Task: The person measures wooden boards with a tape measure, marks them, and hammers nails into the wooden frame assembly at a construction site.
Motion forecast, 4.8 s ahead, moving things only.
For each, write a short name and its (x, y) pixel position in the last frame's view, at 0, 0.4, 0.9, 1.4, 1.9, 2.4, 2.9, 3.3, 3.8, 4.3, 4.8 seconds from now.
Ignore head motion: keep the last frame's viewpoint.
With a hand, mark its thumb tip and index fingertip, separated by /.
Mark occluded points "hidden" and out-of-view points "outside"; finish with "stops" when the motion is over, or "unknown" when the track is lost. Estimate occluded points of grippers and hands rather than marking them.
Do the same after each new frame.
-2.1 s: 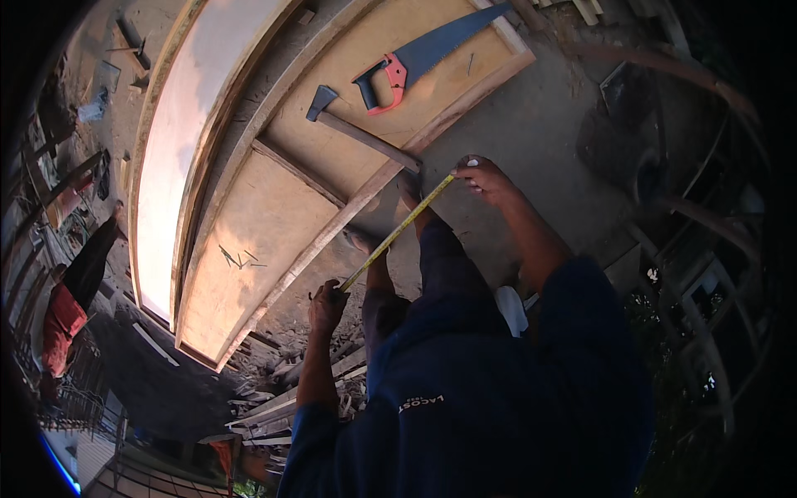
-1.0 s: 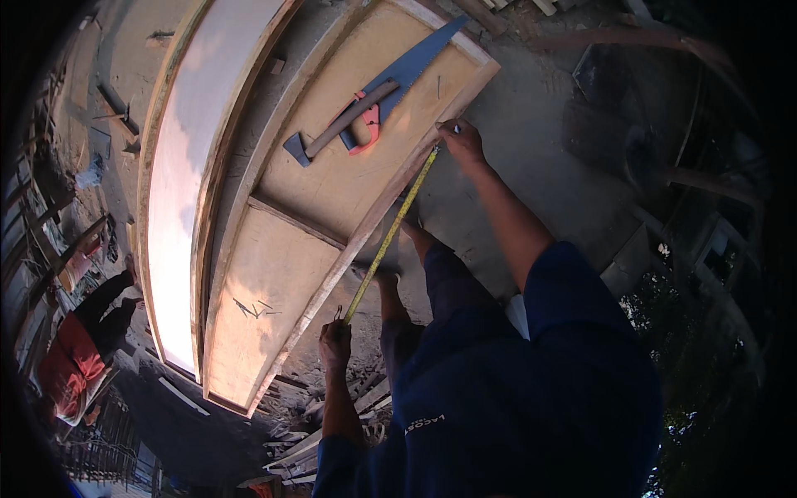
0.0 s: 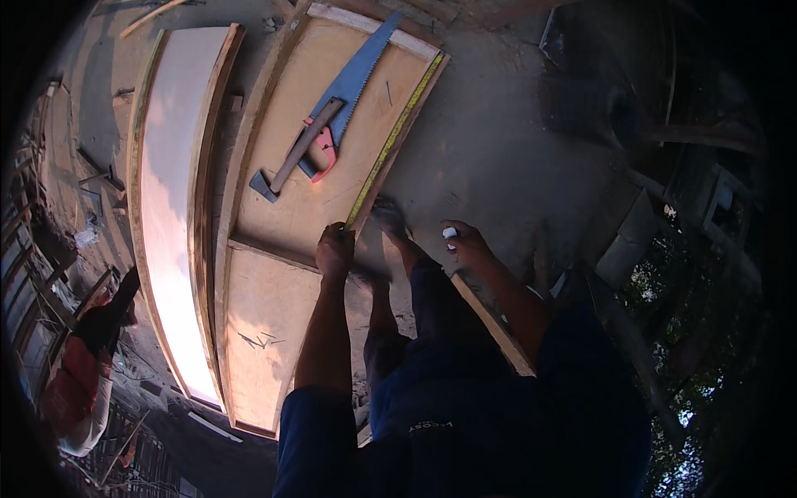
yellow tape measure: (391, 141) (375, 187) (361, 238) (351, 258) (356, 227) (280, 184) (260, 180) (252, 180) (241, 195) (243, 209) (252, 229)
small white marker: (450, 233) (420, 231) (366, 235) (353, 236) (367, 226) (367, 232) (366, 225) (309, 188) (235, 192) (232, 193) (300, 215)
left hand: (352, 232)/(344, 224) (336, 288)/(326, 283) (326, 329)/(317, 323) (327, 328)/(321, 323) (320, 329)/(316, 324) (272, 310)/(269, 307) (249, 313)/(244, 309) (237, 301)/(233, 298) (228, 293)/(224, 289) (235, 295)/(230, 291) (247, 335)/(242, 333)
right hand: (444, 244)/(441, 229) (416, 233)/(415, 226) (365, 243)/(370, 233) (354, 241)/(355, 232) (362, 232)/(368, 229) (363, 238)/(369, 231) (363, 230)/(367, 222) (307, 196)/(310, 186) (238, 196)/(238, 188) (234, 195)/(237, 189) (299, 222)/(305, 212)

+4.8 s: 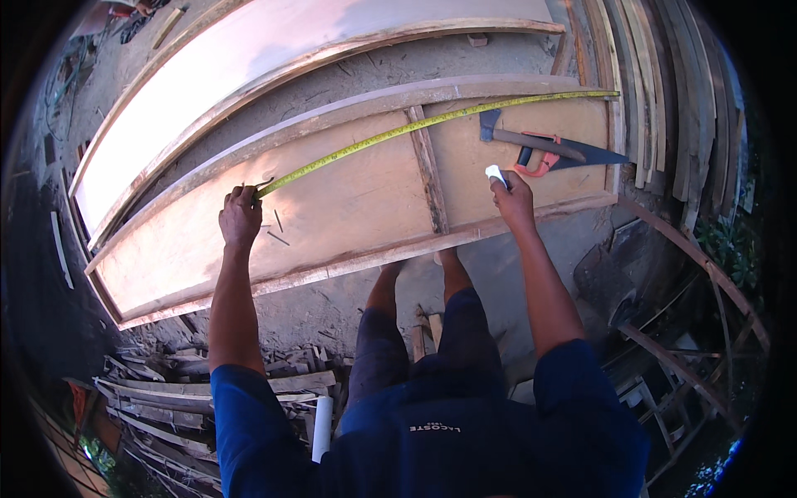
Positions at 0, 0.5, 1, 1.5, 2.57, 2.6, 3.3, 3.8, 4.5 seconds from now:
yellow tape measure: (417, 124) (345, 147) (303, 138) (277, 144) (279, 179) (285, 182) (345, 243) (356, 265) (406, 284)
small white marker: (494, 174) (483, 262) (402, 249) (251, 170) (258, 187) (269, 193) (369, 221) (370, 236) (438, 257)
left hand: (258, 200)/(254, 191) (184, 245)/(178, 235) (182, 208)/(180, 200) (190, 194)/(189, 187) (204, 227)/(204, 223) (207, 231)/(207, 226) (224, 282)/(223, 277) (223, 343)/(219, 337) (243, 339)/(239, 333)
right hand: (492, 178)/(494, 176) (482, 266)/(484, 265) (400, 254)/(403, 250) (248, 175)/(259, 169) (256, 193)/(265, 191) (264, 199)/(273, 198) (367, 222)/(371, 216) (366, 237)/(369, 233) (438, 252)/(437, 250)

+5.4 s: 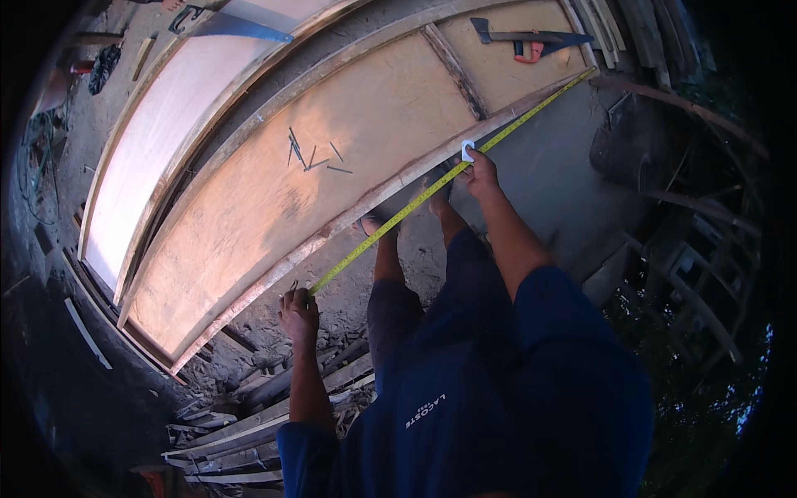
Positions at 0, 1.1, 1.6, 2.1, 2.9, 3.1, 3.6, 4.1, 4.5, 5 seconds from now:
yellow tape measure: (442, 182) (432, 176) (408, 176) (398, 182) (403, 180) (404, 179) (405, 183) (430, 202) (441, 235) (491, 234)
small white marker: (468, 151) (457, 161) (379, 196) (352, 209) (355, 207) (365, 199) (350, 211) (384, 233) (445, 203) (508, 159)
left hand: (311, 298)/(306, 294) (319, 277)/(314, 271) (310, 256)/(307, 249) (310, 256)/(309, 249) (313, 256)/(310, 249) (311, 257)/(310, 252) (316, 260)/(313, 252) (340, 290)/(340, 287) (372, 331)/(365, 322) (415, 360)/(406, 355)
right hand: (466, 146)/(464, 147) (451, 160)/(452, 160) (379, 200)/(383, 191) (354, 212)/(358, 205) (353, 211)/(358, 203) (363, 201)/(371, 196) (352, 218)/(355, 209) (380, 234)/(386, 233) (444, 200)/(443, 200) (506, 154)/(506, 160)

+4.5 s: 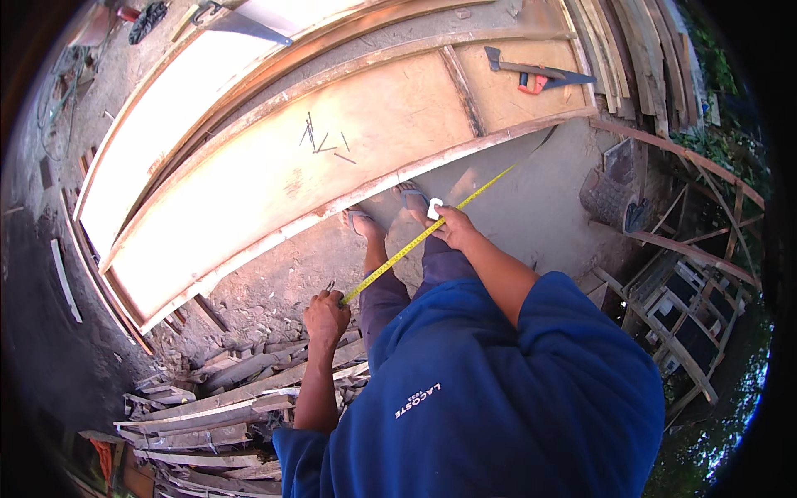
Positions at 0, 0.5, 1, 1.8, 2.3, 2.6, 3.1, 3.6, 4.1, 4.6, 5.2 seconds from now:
yellow tape measure: (426, 233) (472, 236) (466, 248) (438, 268) (440, 320) (430, 347) (438, 435) (426, 275) (431, 259) (429, 246) (422, 247)
small white marker: (435, 208) (499, 181) (488, 196) (464, 157) (487, 139) (486, 144) (506, 321) (400, 206) (423, 187) (434, 156) (426, 169)
left hand: (344, 309)/(339, 300) (383, 330)/(375, 325) (387, 347)/(364, 344) (390, 410)/(367, 409) (386, 474)/(358, 463) (377, 488)/(355, 477) (405, 492)/(386, 480) (402, 467)/(381, 462) (389, 441)/(367, 437) (375, 437)/(353, 432) (369, 417)/(350, 412)
right hand: (434, 205)/(433, 206) (498, 176)/(497, 181) (491, 193)/(483, 195) (465, 153)/(463, 160) (500, 134)/(481, 142) (499, 141)/(482, 149) (524, 318)/(485, 314) (405, 206)/(403, 212) (430, 185)/(428, 189) (440, 154)/(435, 157) (432, 170)/(424, 170)

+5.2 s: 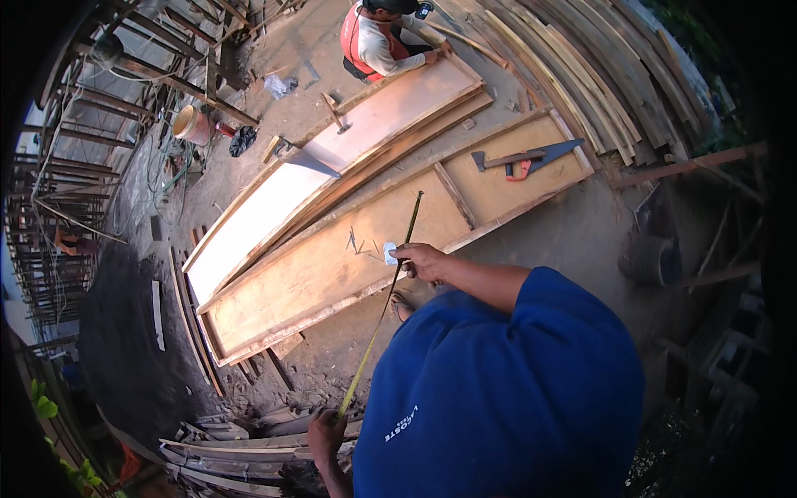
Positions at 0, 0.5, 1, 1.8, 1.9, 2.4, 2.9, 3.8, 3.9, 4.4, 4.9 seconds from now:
yellow tape measure: (387, 301) (389, 300) (368, 306) (329, 283) (314, 284) (269, 316) (251, 348) (276, 329) (271, 336) (282, 326) (285, 324)
small white marker: (390, 254) (392, 258) (363, 288) (302, 261) (282, 261) (250, 294) (326, 308) (278, 313) (273, 322) (283, 331) (287, 327)
left hand: (345, 419)/(335, 415) (354, 406)/(345, 403) (366, 383)/(359, 380) (381, 365)/(386, 362) (376, 362)/(382, 360) (332, 349)/(340, 344) (277, 341)/(279, 337) (297, 318)/(299, 312) (305, 318)/(307, 312) (318, 305)/(323, 298) (324, 305)/(331, 297)
right hand: (391, 253)/(391, 255) (392, 255)/(392, 259) (361, 288)/(364, 292) (301, 262)/(305, 264) (281, 261)/(286, 261) (248, 296)/(253, 294) (323, 310)/(329, 308) (275, 314)/(280, 313) (269, 322)/(276, 321) (280, 332)/(286, 331) (285, 329)/(291, 327)

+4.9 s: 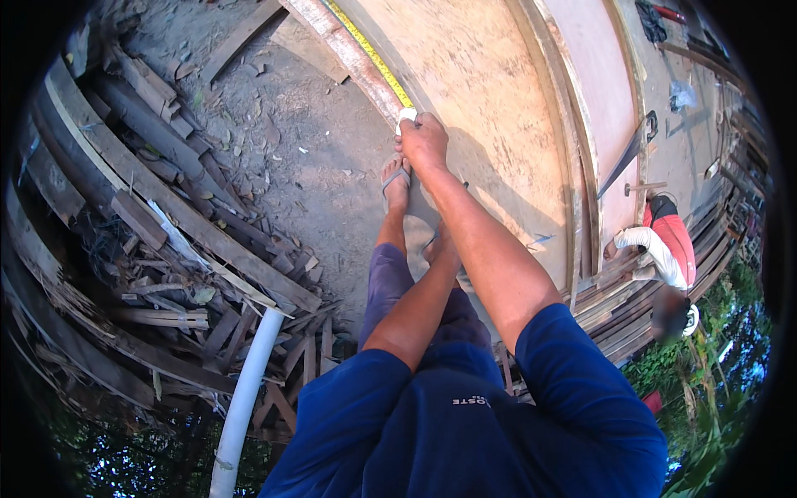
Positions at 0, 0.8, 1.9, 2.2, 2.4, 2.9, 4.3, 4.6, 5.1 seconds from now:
yellow tape measure: (377, 62) (419, 7) (515, 23) (511, 20) (510, 25) (507, 22) (450, 30) (506, 46) (614, 277)
small white marker: (406, 120) (510, 142) (563, 97) (551, 78) (554, 83) (549, 84) (514, 150) (511, 182) (557, 323)
left hand: (467, 209)/(476, 213) (479, 166)/(486, 165) (570, 141)/(571, 143) (570, 138)/(568, 145) (568, 137)/(567, 146) (566, 144)/(565, 149) (502, 170)/(508, 171) (501, 248)/(495, 237) (504, 328)/(493, 301)
right hand: (403, 117)/(406, 125) (510, 147)/(510, 145) (567, 97)/(565, 95) (554, 80)/(556, 75) (555, 83)/(559, 80) (551, 85)/(555, 82) (519, 154)/(511, 144) (512, 191)/(500, 176) (558, 330)/(554, 315)

